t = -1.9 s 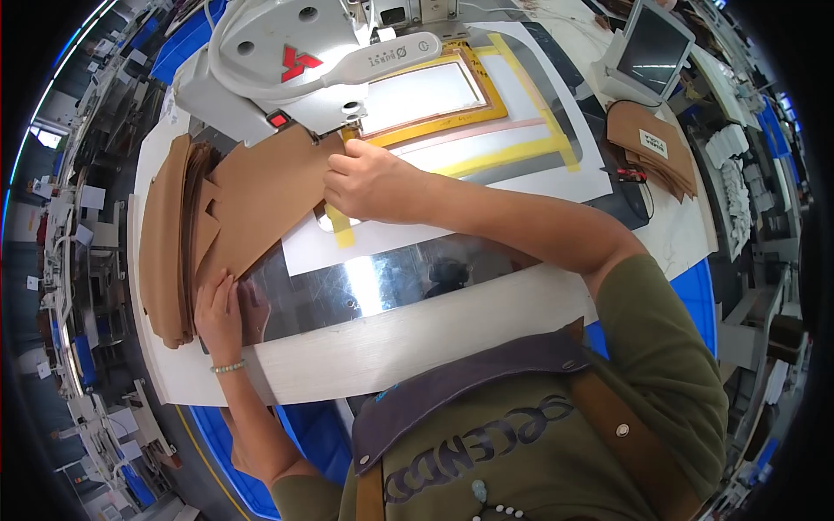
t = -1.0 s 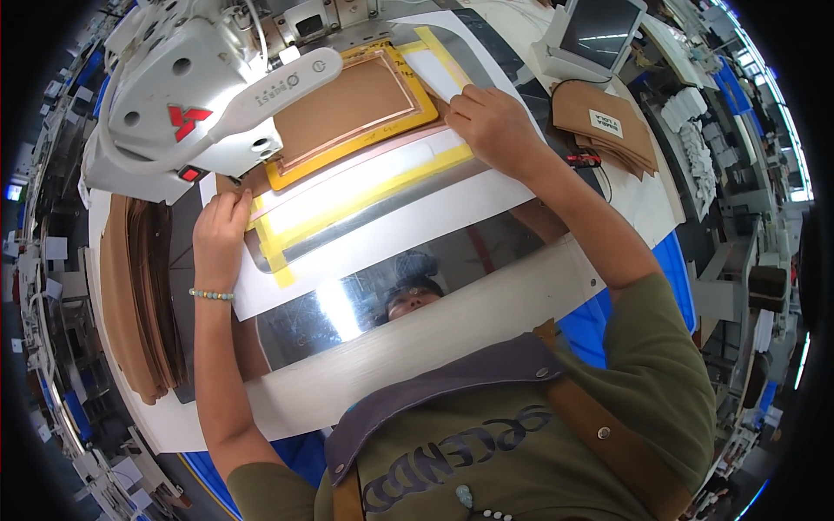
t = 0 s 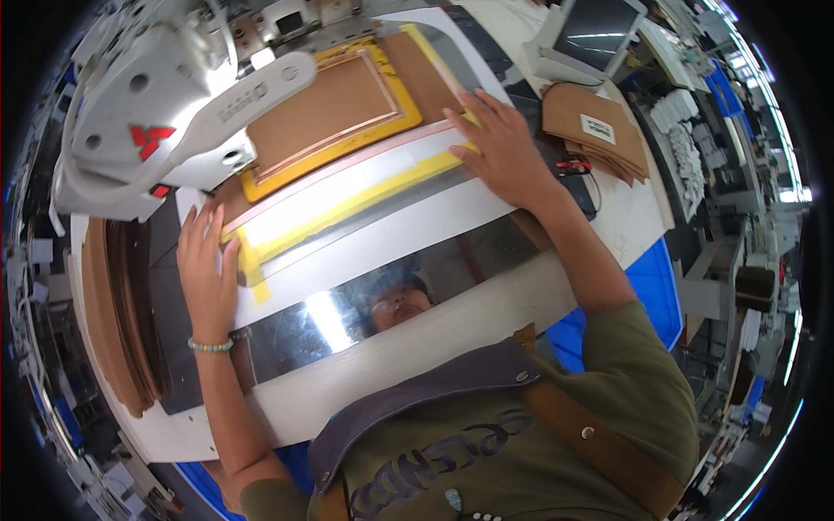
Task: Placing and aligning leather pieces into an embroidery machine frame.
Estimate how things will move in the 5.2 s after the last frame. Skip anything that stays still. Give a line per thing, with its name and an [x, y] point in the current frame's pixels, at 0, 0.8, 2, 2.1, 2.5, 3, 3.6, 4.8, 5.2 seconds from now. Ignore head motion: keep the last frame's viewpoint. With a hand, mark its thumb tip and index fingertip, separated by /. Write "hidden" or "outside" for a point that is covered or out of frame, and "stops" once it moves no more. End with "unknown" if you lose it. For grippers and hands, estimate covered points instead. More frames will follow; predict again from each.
large brown leather panel: [326, 117] [317, 125] [343, 117] stops
small labeled leather piece: [593, 122] [593, 122] [588, 112] [568, 79] [311, 115] [296, 127] [301, 128] [314, 111] [309, 106]
left hand: [230, 241]/[218, 208] [244, 251]/[232, 216] [227, 250]/[218, 212] [220, 258]/[209, 221] [230, 212]/[230, 179] [234, 175]/[231, 162] [240, 157]/[251, 128] [226, 174]/[224, 153] [218, 171]/[216, 154]
right hand: [453, 153]/[451, 114] [464, 150]/[458, 116] [595, 114]/[608, 115] [580, 82]/[593, 90] [321, 90]/[314, 89] [307, 116]/[304, 114] [305, 116]/[298, 115] [307, 159]/[276, 168] [287, 161]/[263, 174]

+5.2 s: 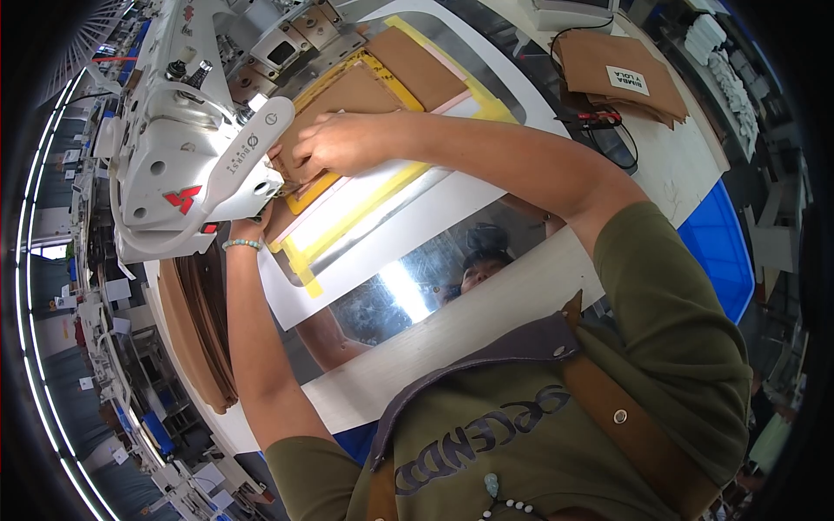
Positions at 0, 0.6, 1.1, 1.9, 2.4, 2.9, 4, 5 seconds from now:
small labeled leather piece: [339, 115] [346, 125] [354, 169] [272, 253] stops
left hand: [272, 188]/[267, 174] [273, 190]/[270, 176] [262, 214]/[265, 207] [329, 231]/[329, 202] [349, 220]/[342, 187] [354, 217]/[344, 183] [371, 206]/[363, 175] [330, 212]/[325, 186]
right hand: [327, 170]/[309, 184] [323, 162]/[306, 166] [329, 177]/[319, 182] [442, 115]/[416, 107] [435, 133]/[407, 121] [436, 129]/[413, 117] [408, 152]/[385, 142] [380, 185]/[360, 178]

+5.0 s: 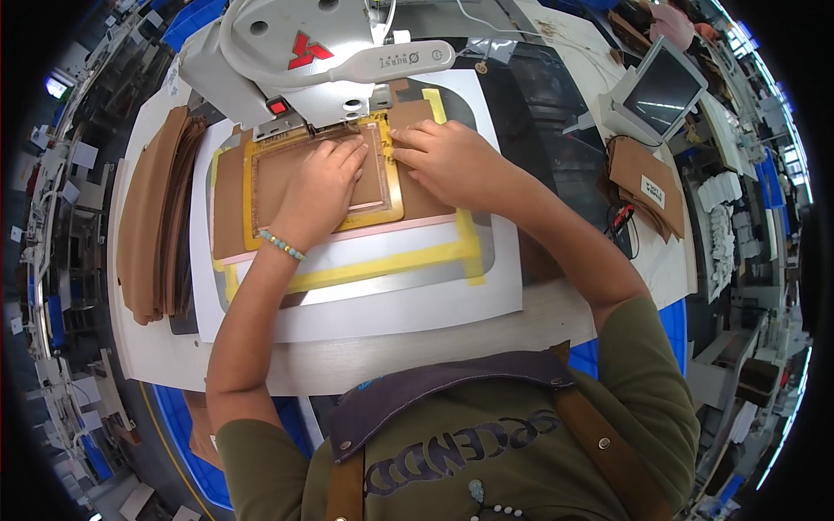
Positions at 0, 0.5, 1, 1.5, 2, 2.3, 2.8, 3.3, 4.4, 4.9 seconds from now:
large brown leather panel: [326, 178] [326, 178] [326, 178] [326, 178] [326, 178] [326, 178] [326, 178] [326, 178] [437, 115] [374, 115]
small labeled leather piece: [313, 176] [313, 176] [313, 176] [313, 176] [313, 176] [313, 176] [313, 176] [313, 176] [313, 176] [366, 108]
left hand: [357, 173]/[365, 148] [314, 194]/[323, 166] [339, 234]/[349, 199] [338, 229]/[353, 192] [338, 199]/[351, 165] [339, 179]/[346, 148] [309, 160]/[320, 142] [215, 182]/[212, 161] [306, 144]/[303, 137] [238, 173]/[237, 173]
right hand: [417, 173]/[402, 157] [423, 179]/[403, 165] [386, 196]/[352, 173] [409, 178]/[375, 159] [448, 137]/[432, 121] [446, 135]/[432, 119] [440, 138]/[423, 120] [449, 137]/[433, 123] [467, 193]/[457, 178] [424, 188]/[407, 172]

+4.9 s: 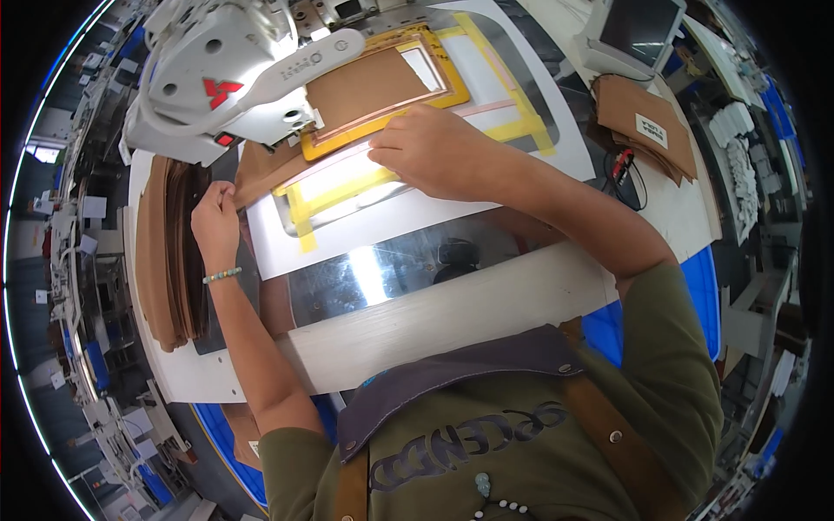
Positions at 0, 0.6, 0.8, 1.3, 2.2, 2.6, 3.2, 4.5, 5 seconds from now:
large brown leather panel: [332, 111] [271, 193] [262, 203] [189, 416] [254, 427] [228, 415] stops
small labeled leather piece: [319, 107] [260, 197] [248, 210] [195, 431] [255, 443] [236, 426] stops
left hand: [227, 193]/[227, 192] [216, 228]/[205, 235] [201, 231]/[200, 243] [178, 470]/[173, 475] [236, 408]/[227, 418] [210, 280]/[203, 262] [349, 183]/[336, 172] [332, 178]/[329, 172] [335, 177]/[327, 175]
right hand: [399, 170]/[380, 158] [384, 169]/[374, 164] [378, 170]/[370, 163] [381, 157]/[367, 145] [377, 161]/[366, 154] [387, 170]/[369, 165] [371, 162]/[357, 147] [347, 168]/[347, 160] [354, 161]/[356, 152]

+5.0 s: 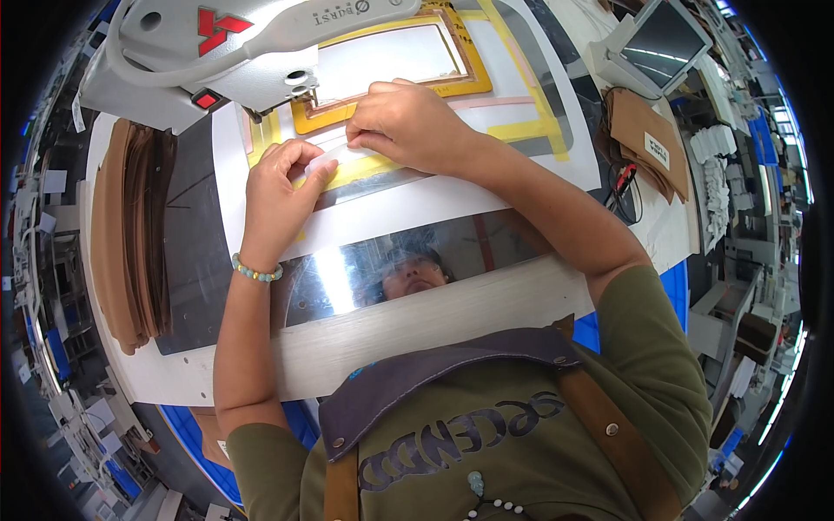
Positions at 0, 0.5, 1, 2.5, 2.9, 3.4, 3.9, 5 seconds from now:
left hand: [329, 161]/[320, 158] [323, 156]/[320, 154] [325, 164]/[323, 144] [327, 173]/[305, 119] [315, 170]/[299, 126] stops
right hand: [355, 145]/[357, 135] [351, 154]/[353, 140] [363, 119]/[353, 107] [364, 77]/[352, 80] [447, 70]/[445, 70] [456, 74]/[447, 78] [463, 62]/[463, 72] [433, 33]/[432, 38]

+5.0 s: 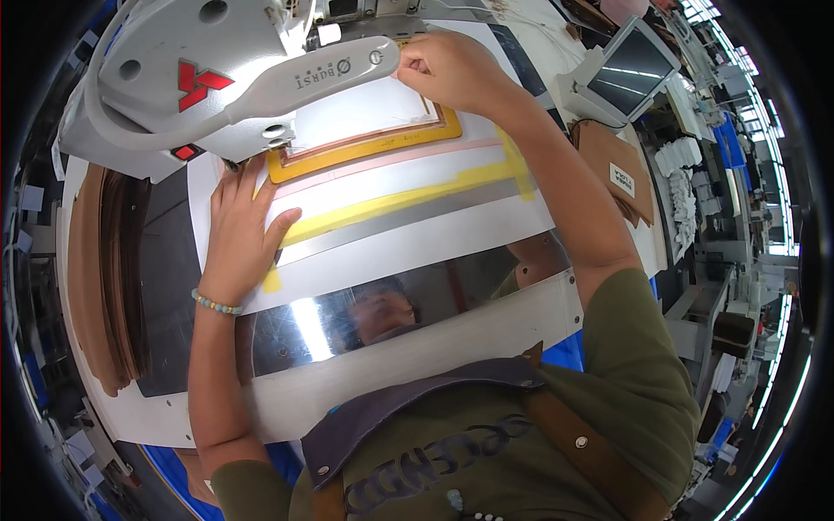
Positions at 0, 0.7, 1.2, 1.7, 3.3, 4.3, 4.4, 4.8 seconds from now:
large brown leather panel: [89, 276] [89, 276] [89, 276] [88, 278] [170, 267] [268, 167] [305, 148] [376, 112]
white paper strip: hidden hidden hidden hidden hidden [375, 182] [399, 177] [439, 153]
left hand: [293, 209]/[275, 168] [296, 206]/[277, 164] [215, 212]/[194, 172] [103, 256]/[96, 244] [213, 313]/[210, 294] [181, 256]/[184, 232] [199, 236]/[205, 208] [242, 200]/[258, 168]
right hand: [411, 75]/[409, 80] [378, 112]/[363, 118] [454, 89]/[434, 84] [453, 101]/[431, 99] [305, 240]/[298, 237] [405, 175]/[398, 170] [441, 167]/[434, 160] [493, 138]/[488, 130]

